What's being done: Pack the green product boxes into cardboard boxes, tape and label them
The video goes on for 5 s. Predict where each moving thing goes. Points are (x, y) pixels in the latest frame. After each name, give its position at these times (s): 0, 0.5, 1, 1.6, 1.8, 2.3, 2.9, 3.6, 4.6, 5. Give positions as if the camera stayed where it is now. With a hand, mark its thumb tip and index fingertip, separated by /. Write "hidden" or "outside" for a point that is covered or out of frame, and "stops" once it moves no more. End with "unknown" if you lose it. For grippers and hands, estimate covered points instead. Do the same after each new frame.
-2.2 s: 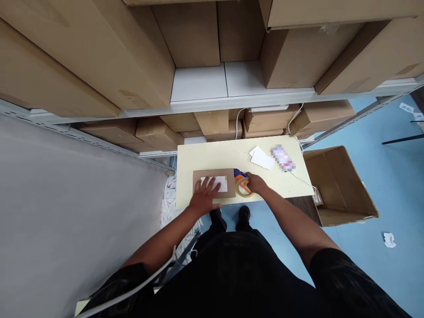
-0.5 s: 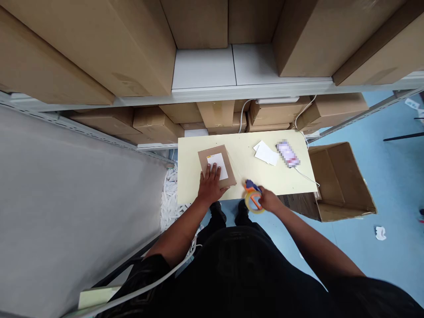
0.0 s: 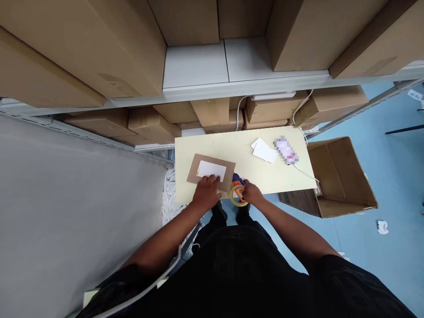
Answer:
small labelled cardboard box: (211, 172) (206, 172) (205, 172) (207, 173) (206, 173) (207, 175) (209, 174) (208, 173) (202, 172) (202, 172)
blue and orange tape dispenser with yellow roll: (238, 191) (249, 191) (227, 202) (255, 189) (255, 158) (242, 123) (221, 63) stops
left hand: (222, 194)/(221, 175) (225, 185)/(221, 166) (224, 184)/(221, 165) (220, 181)/(219, 167) (215, 181)/(215, 170) (196, 195)/(182, 181) (192, 194)/(193, 185) (185, 186)/(182, 173) (275, 159)/(272, 155) (267, 157)/(267, 159)
right hand: (244, 192)/(242, 183) (259, 194)/(253, 185) (228, 196)/(222, 191) (264, 189)/(261, 181) (262, 160)/(261, 153) unknown

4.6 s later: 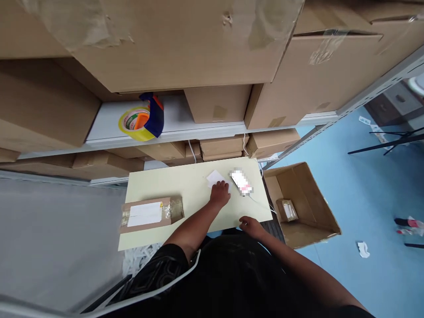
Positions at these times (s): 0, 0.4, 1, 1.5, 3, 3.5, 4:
white shipping label with yellow corner: hidden hidden (212, 179) (186, 174) (87, 230) (148, 214) (191, 209)
left hand: (230, 194)/(229, 189) (222, 192)/(223, 194) (206, 180)/(206, 186) (183, 176)/(182, 179) (60, 278)/(84, 265) (126, 230)/(129, 237) (186, 245)/(189, 208)
right hand: (241, 226)/(238, 223) (241, 220)/(239, 218) (220, 194)/(219, 182) (216, 191)/(218, 177) (75, 251)/(102, 242) (159, 215)/(165, 219) (196, 212)/(201, 221)

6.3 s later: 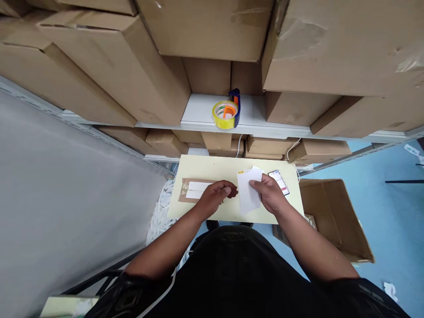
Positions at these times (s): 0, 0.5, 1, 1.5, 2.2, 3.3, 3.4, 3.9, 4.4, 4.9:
small labelled cardboard box: (199, 190) (199, 190) (199, 190) (199, 190) (199, 190) (202, 191) (203, 191) (217, 186) (312, 183) (383, 214)
white shipping label with yellow corner: (249, 190) (242, 207) (229, 205) (202, 193) (192, 184) (202, 190) (203, 190) (218, 187) (315, 182) (387, 214)
left hand: (232, 189)/(235, 192) (224, 192)/(226, 195) (224, 193)/(224, 197) (199, 195)/(201, 200) (134, 221)/(133, 219) (192, 189)/(184, 183) (191, 188)/(182, 182) (198, 182)/(202, 177) (303, 169)/(297, 162) (397, 193)/(378, 184)
right hand: (250, 181)/(247, 179) (240, 195)/(237, 192) (229, 195)/(229, 187) (206, 191)/(208, 196) (207, 188)/(209, 188) (214, 188)/(216, 179) (215, 187)/(221, 177) (239, 184)/(239, 178) (353, 196)/(337, 187) (415, 237)/(402, 231)

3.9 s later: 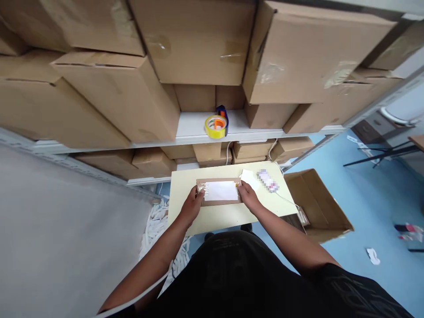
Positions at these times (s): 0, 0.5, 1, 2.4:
small labelled cardboard box: (219, 191) (296, 169) (350, 184) hidden
white shipping label with yellow corner: (221, 191) (298, 169) (352, 183) hidden
left hand: (203, 190)/(203, 185) (287, 159)/(281, 156) (352, 165)/(339, 162) (245, 201)/(244, 202)
right hand: (239, 184)/(237, 180) (326, 173)/(314, 170) (373, 195)/(365, 194) (274, 180)/(268, 176)

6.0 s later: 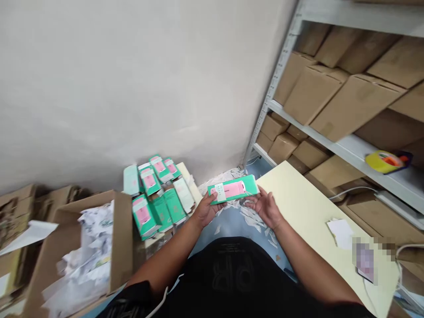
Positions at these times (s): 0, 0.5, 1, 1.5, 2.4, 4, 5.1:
green product box: (233, 189) (297, 184) (296, 183) (298, 184) (295, 176) (303, 175) hidden
pale green bottle: hidden hidden hidden hidden hidden (317, 155) (328, 176)
left hand: (219, 192)/(221, 187) (276, 190)/(271, 190) (298, 180)/(294, 174) (298, 183)/(308, 176) (295, 175)/(297, 171) (313, 149)/(314, 142) (340, 172)/(331, 168)
right hand: (264, 189)/(249, 186) (294, 187)/(300, 183) (286, 190)/(296, 188) (292, 191)/(296, 188) (295, 181)/(297, 177) (302, 184)/(313, 177) (322, 188)/(325, 187)

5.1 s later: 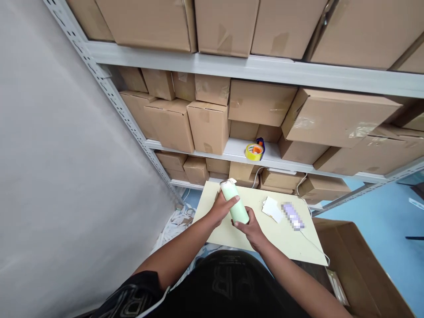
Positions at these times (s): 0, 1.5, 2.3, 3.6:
pale green bottle: (235, 202) (234, 200) (242, 207) (228, 200)
left hand: (238, 197)/(233, 189) (240, 202)/(233, 188) (218, 196)/(215, 198) (221, 201)/(224, 203)
right hand: (237, 222)/(240, 210) (233, 216)/(236, 204) (248, 195)/(256, 189) (235, 211)/(237, 200)

